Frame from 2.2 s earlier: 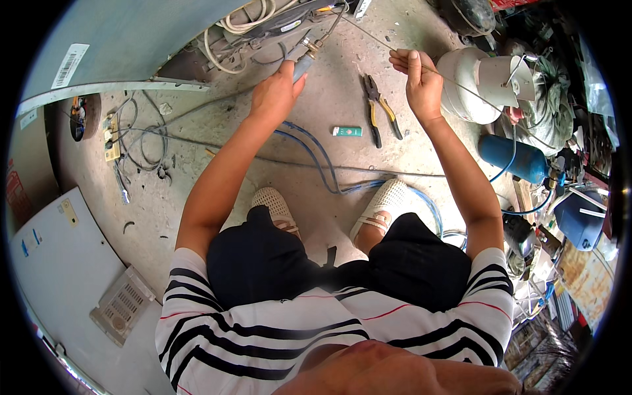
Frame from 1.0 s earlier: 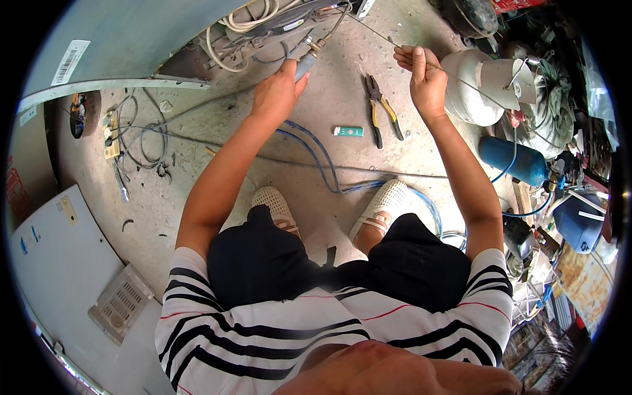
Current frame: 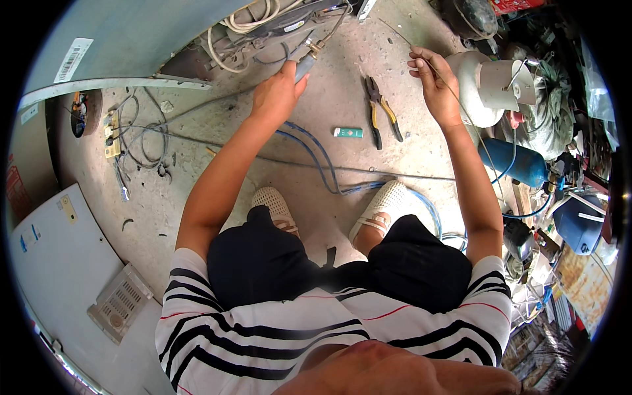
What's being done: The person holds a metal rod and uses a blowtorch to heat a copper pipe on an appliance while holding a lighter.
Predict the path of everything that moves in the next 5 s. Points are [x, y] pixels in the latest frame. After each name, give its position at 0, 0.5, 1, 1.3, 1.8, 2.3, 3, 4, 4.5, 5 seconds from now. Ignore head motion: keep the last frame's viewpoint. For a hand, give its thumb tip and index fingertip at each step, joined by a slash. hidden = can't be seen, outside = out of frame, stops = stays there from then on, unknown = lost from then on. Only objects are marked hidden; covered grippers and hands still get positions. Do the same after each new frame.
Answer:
thin metal brazing rod: [444, 83] [457, 83] [454, 84] [442, 98] [424, 115] [443, 101] [424, 89] stops
right hand: [420, 60]/[411, 51] [440, 70]/[422, 56] [439, 77]/[424, 66] [428, 85]/[413, 77] [423, 102]/[420, 90] [438, 96]/[432, 83] [408, 64]/[402, 51] stops

